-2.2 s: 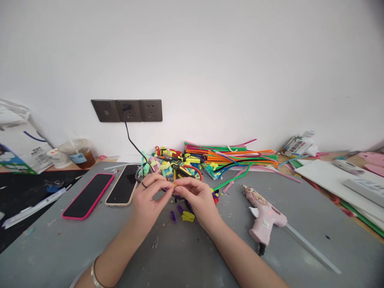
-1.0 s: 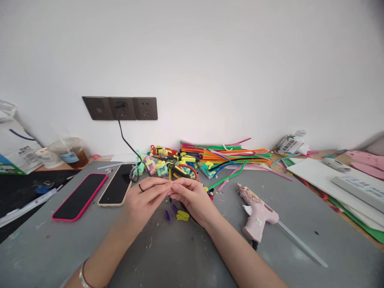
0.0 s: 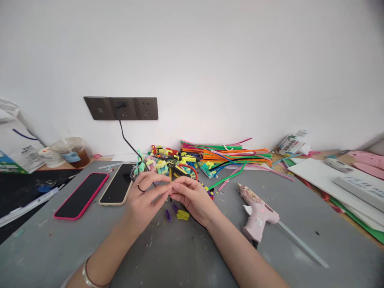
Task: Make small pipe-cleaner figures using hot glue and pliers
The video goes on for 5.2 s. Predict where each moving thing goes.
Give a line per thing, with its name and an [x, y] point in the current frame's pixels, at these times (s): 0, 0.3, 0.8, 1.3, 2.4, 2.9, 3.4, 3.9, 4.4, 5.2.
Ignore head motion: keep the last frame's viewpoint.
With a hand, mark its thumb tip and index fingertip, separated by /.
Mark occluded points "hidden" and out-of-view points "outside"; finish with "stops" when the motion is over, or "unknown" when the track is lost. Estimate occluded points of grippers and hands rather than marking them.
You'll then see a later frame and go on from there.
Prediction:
pink hot glue gun: [259, 212] [259, 212] [259, 212] [259, 212] [259, 212] [259, 212] [262, 215] [298, 223] [244, 194] [239, 205]
folded purple pipe-cleaner piece: [175, 208] [175, 208] [175, 208] [175, 208] [175, 208] [175, 208] [174, 210] [167, 192] [161, 180] [167, 187]
left hand: [166, 185]/[175, 187] [160, 181]/[169, 178] [149, 171]/[156, 170] [148, 172]/[155, 170] [139, 168]/[137, 177] [163, 199]/[150, 212] [173, 210]/[174, 213] [163, 193]/[161, 196] [162, 185]/[164, 184] [171, 189]/[170, 188]
right hand: [174, 184]/[173, 186] [174, 182]/[174, 185] [196, 177]/[198, 181] [222, 204]/[220, 211] [172, 170]/[169, 166] [272, 220]/[264, 215] [247, 225]/[241, 225] [265, 237]/[259, 228] [241, 216]/[252, 199] [234, 222]/[223, 221]

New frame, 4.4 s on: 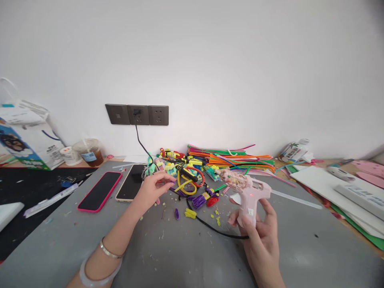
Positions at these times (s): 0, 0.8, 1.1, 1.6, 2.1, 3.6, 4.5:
pink hot glue gun: [249, 192] [245, 200] [235, 200] [239, 200] [241, 201] [241, 202] [225, 209]
folded purple pipe-cleaner piece: [172, 180] [178, 186] [183, 194] [181, 191] [177, 190] [176, 186] [189, 194]
left hand: [174, 184]/[175, 184] [182, 188]/[181, 187] [186, 193]/[184, 194] [182, 183]/[178, 186] [176, 181]/[175, 182] [174, 180]/[172, 183] [188, 193]/[185, 195]
right hand: [245, 213]/[256, 199] [239, 218]/[229, 218] [233, 219]/[231, 235] [235, 217]/[229, 234] [236, 218]/[230, 232] [236, 217]/[230, 231] [229, 222]/[214, 223]

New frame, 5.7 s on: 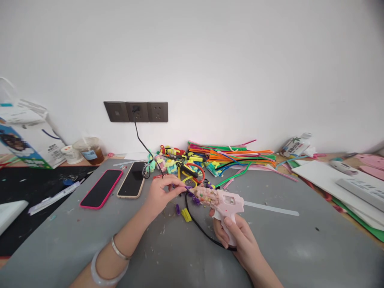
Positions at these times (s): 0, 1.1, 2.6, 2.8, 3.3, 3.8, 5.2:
pink hot glue gun: [223, 203] [247, 199] [260, 206] stops
folded purple pipe-cleaner piece: [188, 188] [183, 182] [179, 176] [178, 174] [176, 172] [181, 181] [182, 185]
small purple pipe-cleaner piece with black tip: hidden [181, 193] [181, 193] [181, 193] hidden hidden [200, 180]
left hand: [186, 187]/[185, 191] [180, 181]/[179, 185] [178, 175]/[175, 175] [176, 173]/[174, 172] [174, 171]/[173, 172] [180, 180]/[179, 183] [181, 183]/[179, 186]
right hand: [226, 215]/[214, 222] [245, 213]/[237, 222] [198, 206]/[191, 211] [189, 195]/[185, 200] [184, 194]/[183, 196] [206, 202]/[207, 206] [200, 179]/[203, 183]

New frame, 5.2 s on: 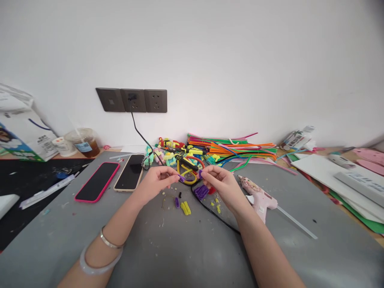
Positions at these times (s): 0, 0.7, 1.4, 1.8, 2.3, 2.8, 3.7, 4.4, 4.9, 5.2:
folded purple pipe-cleaner piece: [181, 178] [168, 165] [176, 175] [186, 189] [186, 187] [185, 187] [187, 183] stops
folded purple pipe-cleaner piece: [177, 202] [177, 201] [198, 178] [193, 182] [188, 185] stops
small purple pipe-cleaner piece with black tip: [200, 173] [191, 184] [183, 194] stops
left hand: [180, 177]/[178, 180] [167, 163]/[164, 166] [175, 174]/[173, 177] [185, 185]/[184, 190] stops
right hand: [200, 172]/[202, 176] [177, 205]/[179, 199] [197, 176]/[194, 176] [193, 182]/[190, 176] [189, 183]/[190, 183] [188, 185]/[186, 183] [189, 182]/[192, 182] stops

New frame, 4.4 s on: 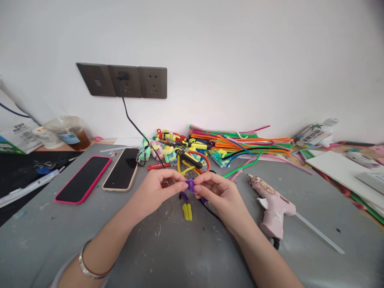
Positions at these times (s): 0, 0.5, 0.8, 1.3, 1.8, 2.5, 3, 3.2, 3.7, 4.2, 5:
pink hot glue gun: [275, 203] [275, 203] [275, 203] [275, 203] [275, 203] [306, 200] [283, 185] [267, 188] [250, 208] [247, 207] [250, 210]
folded purple pipe-cleaner piece: [189, 186] [189, 186] [189, 186] [188, 187] [184, 182] [183, 199] [183, 199] [183, 199] [184, 202] [185, 202] [181, 195]
folded purple pipe-cleaner piece: [192, 185] [192, 185] [191, 185] [191, 186] [187, 180] [186, 197] [186, 197] [186, 197] [187, 200] [188, 200] [184, 194]
left hand: [189, 182]/[186, 188] [189, 184]/[185, 190] [188, 184]/[184, 189] [188, 183]/[183, 190] [184, 179]/[178, 185] [181, 195]/[177, 197] [181, 194]/[178, 198] [179, 195]/[177, 198] [181, 197]/[179, 201] [181, 198]/[178, 200] [176, 192]/[176, 195]
right hand: [193, 186]/[195, 185] [193, 186]/[194, 186] [192, 187]/[193, 186] [191, 188]/[192, 188] [265, 204]/[262, 210] [294, 227]/[289, 216] [286, 241]/[264, 233] [293, 225]/[259, 226] [257, 233]/[226, 234] [254, 230]/[224, 235] [257, 233]/[233, 245]

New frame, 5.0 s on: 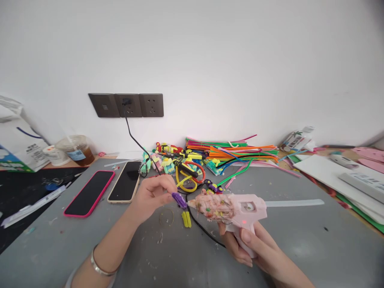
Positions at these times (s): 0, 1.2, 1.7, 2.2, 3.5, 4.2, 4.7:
pink hot glue gun: [237, 211] [266, 213] stops
folded purple pipe-cleaner piece: [179, 201] [179, 182] [175, 178] [176, 181] [185, 195] stops
folded purple pipe-cleaner piece: [181, 199] [181, 180] [177, 176] [179, 179] [188, 194] stops
folded yellow pipe-cleaner piece: [188, 219] [188, 219] [188, 219] [195, 219] [191, 194] stops
left hand: [174, 197]/[175, 201] [176, 181]/[174, 184] [171, 178]/[171, 179] [173, 180]/[173, 182] [184, 193]/[181, 196] stops

